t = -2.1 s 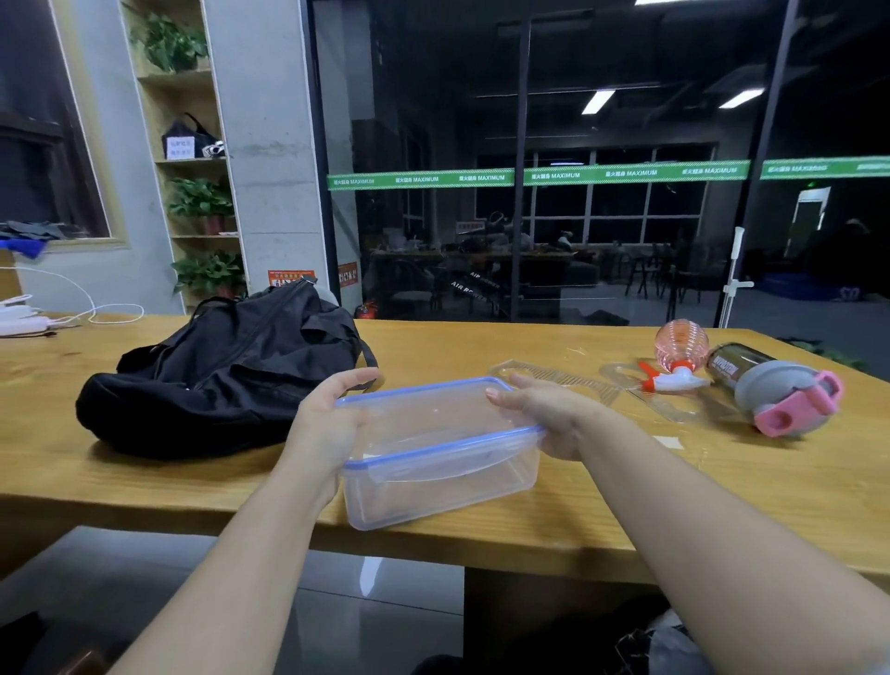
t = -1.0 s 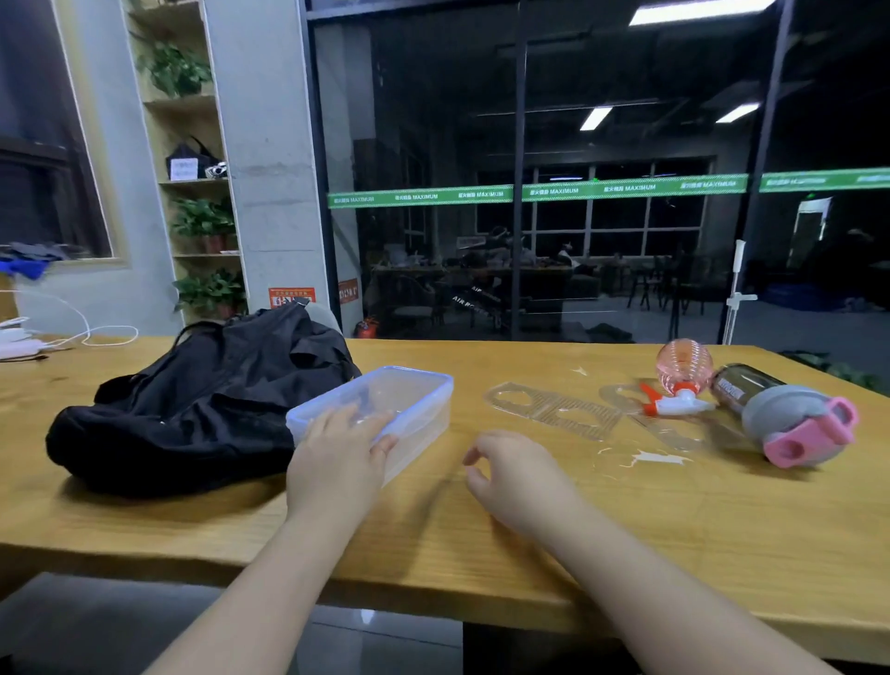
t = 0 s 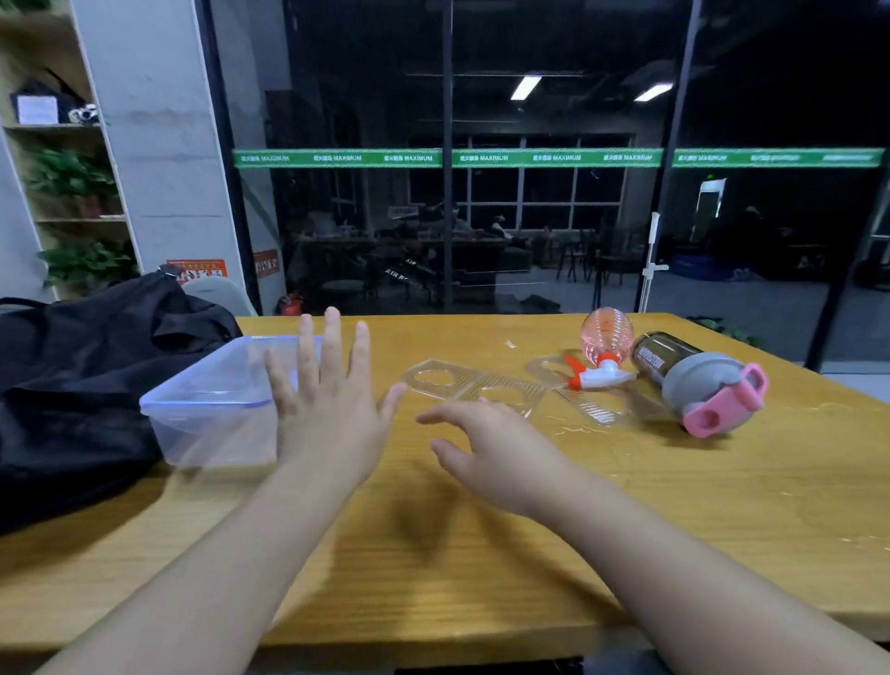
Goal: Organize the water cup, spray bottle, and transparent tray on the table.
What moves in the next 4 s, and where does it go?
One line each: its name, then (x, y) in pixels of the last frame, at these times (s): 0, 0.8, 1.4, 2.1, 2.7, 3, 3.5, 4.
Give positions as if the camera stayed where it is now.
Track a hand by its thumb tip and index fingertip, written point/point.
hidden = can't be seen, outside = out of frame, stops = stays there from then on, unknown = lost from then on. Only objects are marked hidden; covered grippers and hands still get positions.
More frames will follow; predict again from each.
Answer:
shaker cup with gray and pink lid: (695, 381) (695, 381) (676, 367) (675, 365) (583, 302) (458, 326) (387, 294) (370, 284)
left hand: (399, 372)/(355, 311) (517, 398)/(515, 361) (493, 387)/(505, 381) (488, 386)/(499, 379) (499, 389)/(476, 322) (449, 406)/(433, 301) (402, 368)/(340, 312) (394, 376)/(349, 323)
right hand: (430, 431)/(410, 400) (550, 401)/(534, 329) (657, 377)/(706, 330) (655, 380)/(715, 349) (599, 364)/(622, 290) (509, 367)/(490, 307) (374, 272)/(400, 212) (363, 288)/(370, 240)

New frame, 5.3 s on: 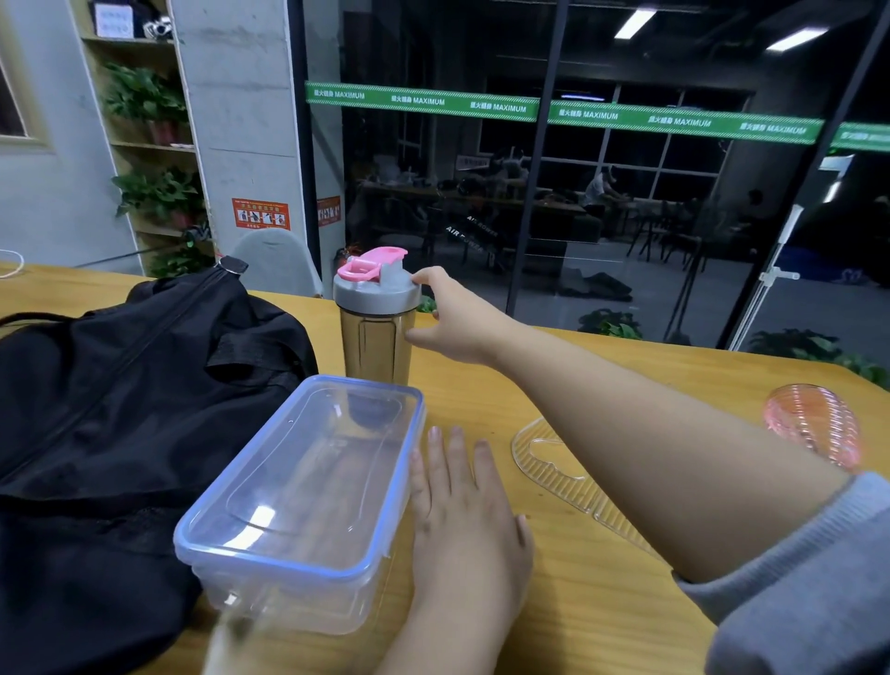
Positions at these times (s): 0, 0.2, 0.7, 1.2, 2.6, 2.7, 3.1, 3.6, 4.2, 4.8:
orange spray bottle with white nozzle: (812, 427) (812, 427) (812, 427) (809, 442) (578, 391) (551, 396) (494, 379) (478, 368) (433, 364) (439, 367)
left hand: (519, 563)/(471, 477) (519, 556)/(474, 465) (586, 507)/(533, 404) (595, 512)/(532, 409) (564, 496)/(516, 416) (566, 494)/(513, 418) (541, 481)/(496, 418) (522, 470)/(486, 408) (521, 465)/(480, 403) (545, 488)/(507, 419)
right hand: (404, 327)/(411, 269) (445, 325)/(453, 267) (665, 375)/(678, 337) (804, 475)/(860, 459) (613, 398)/(595, 367) (588, 403)/(565, 394) (506, 289)/(499, 351) (473, 324)/(480, 328) (447, 380)/(451, 339) (594, 457)/(591, 445)

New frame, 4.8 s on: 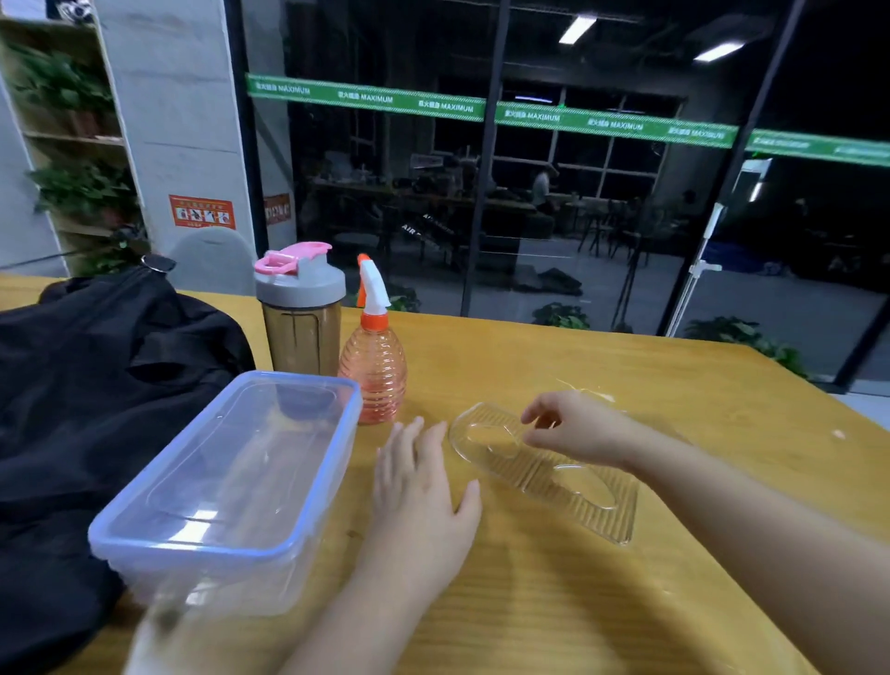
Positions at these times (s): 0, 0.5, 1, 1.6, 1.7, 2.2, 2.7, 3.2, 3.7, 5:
clear ribbed tray with heart cutouts: (542, 468) (537, 464) (534, 462) (532, 464) (530, 457) (522, 416) (525, 417) (522, 419) (497, 380) (254, 434)
clear ribbed tray with heart cutouts: (684, 459) (684, 459) (684, 459) (684, 459) (684, 459) (687, 489) (686, 493) (702, 507) (692, 475) (703, 479)
left hand: (470, 464)/(436, 403) (484, 480)/(461, 420) (481, 478)/(460, 419) (467, 478)/(493, 447) (462, 477)/(495, 494) (476, 463)/(484, 471) (478, 464)/(488, 467) (459, 477)/(480, 473) (439, 466)/(465, 433) (306, 509)/(232, 565)
right hand: (520, 435)/(519, 424) (543, 506)/(573, 491) (546, 502)/(568, 494) (582, 491)/(560, 472) (583, 494)/(561, 469) (626, 460)/(653, 453) (631, 464)/(660, 476) (621, 469)/(666, 468) (627, 476)/(665, 457) (623, 517)/(617, 479)

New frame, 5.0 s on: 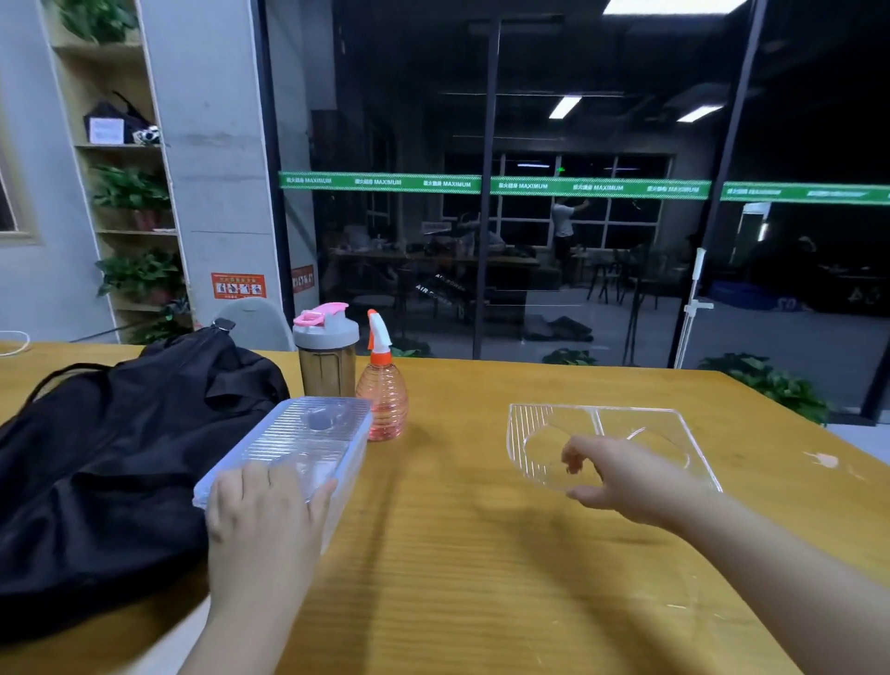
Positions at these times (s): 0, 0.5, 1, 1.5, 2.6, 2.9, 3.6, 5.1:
clear ribbed tray with heart cutouts: (605, 448) (649, 490) (689, 539) (690, 523) (613, 436) (627, 417) (594, 445) (555, 456)
gray striped towel: hidden hidden outside outside (706, 542) (718, 544) (730, 571) (680, 556)
left hand: (330, 470)/(282, 514) (567, 546)/(561, 468) (609, 471)/(620, 522) (599, 477)/(615, 524) (574, 461)/(583, 482) (594, 459)/(606, 494) (565, 447)/(597, 471) (569, 462)/(619, 504)
right hand: (561, 487)/(559, 462) (610, 534)/(592, 495) (708, 617)/(673, 573) outside (683, 463)/(646, 460) (654, 471)/(647, 471) (713, 481)/(652, 479) (598, 497)/(589, 495)

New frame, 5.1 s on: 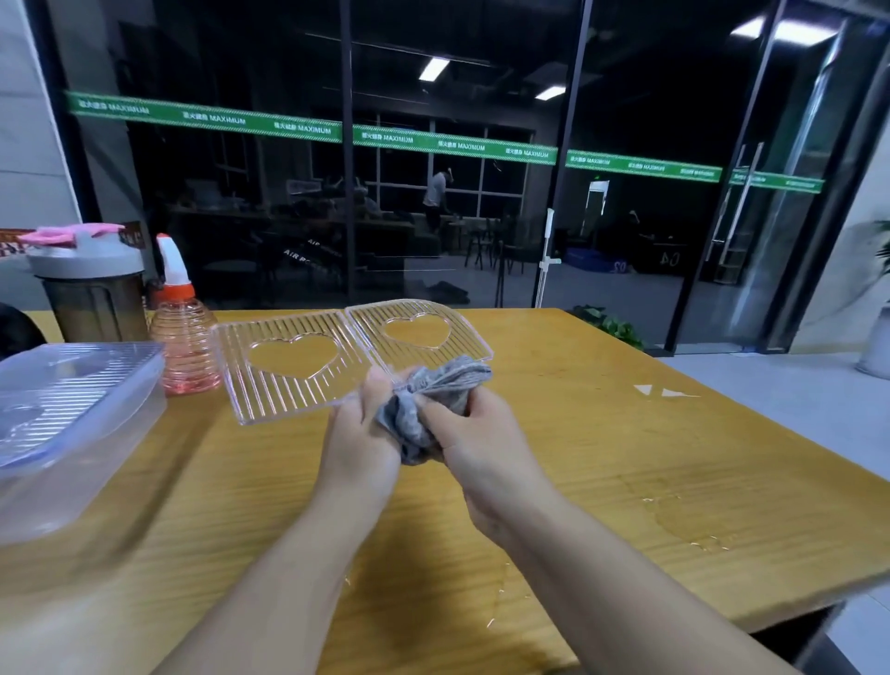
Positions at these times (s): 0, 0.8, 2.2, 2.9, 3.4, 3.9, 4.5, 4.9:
clear ribbed tray with heart cutouts: (352, 355) (397, 357) (360, 349) (137, 312) (86, 361) (79, 387) (89, 381) (59, 393)
gray striped towel: (428, 404) (518, 405) (455, 483) (275, 501) (290, 503) (330, 494) (358, 457) (334, 460)
left hand: (375, 365)/(422, 398) (430, 379)/(468, 417) (418, 472)/(404, 465) (80, 484)/(121, 436) outside outside/(5, 434) (29, 421)/(46, 403) (239, 406)/(229, 407)
right hand: (405, 397)/(400, 398) (522, 332)/(505, 383) (422, 388)/(442, 456) (267, 397)/(294, 474) (277, 401)/(305, 479) (300, 415)/(334, 473) (337, 423)/(351, 424) (373, 391)/(330, 417)

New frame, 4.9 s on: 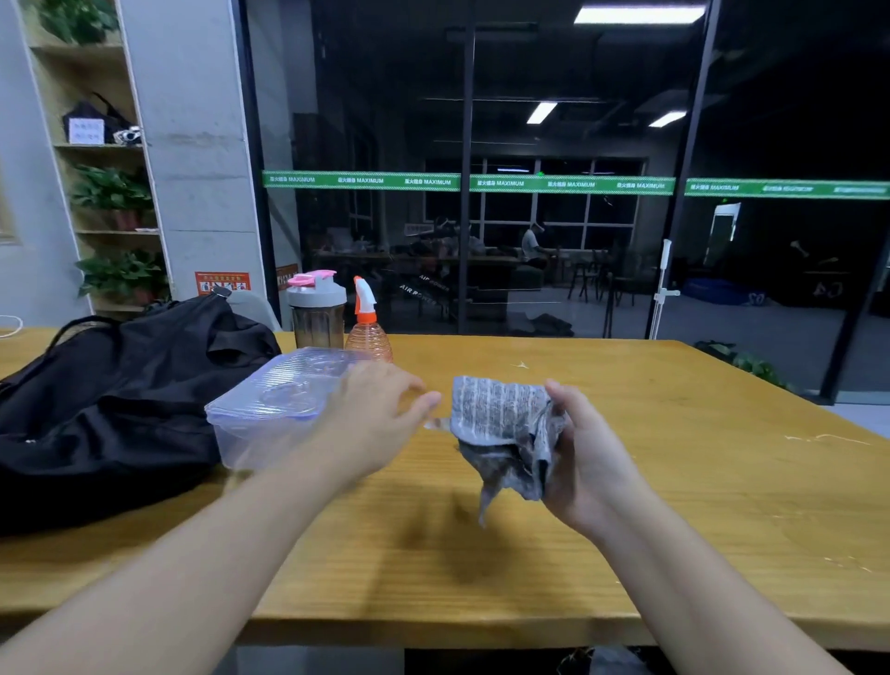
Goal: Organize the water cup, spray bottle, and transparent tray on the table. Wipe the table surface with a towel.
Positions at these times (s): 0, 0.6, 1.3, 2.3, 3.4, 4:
gray striped towel: (505, 431) (532, 459) (687, 370) (585, 510) (560, 449) (624, 451)
left hand: (443, 390)/(424, 395) (525, 418)/(520, 371) (509, 384)/(510, 368) (487, 400)/(486, 385) (468, 400)/(464, 386) (459, 397)/(457, 375)
right hand: (534, 385)/(500, 403) (570, 413)/(529, 427) (709, 331)/(684, 351) (507, 509)/(550, 464) (521, 451)/(530, 426) (599, 464)/(580, 434)

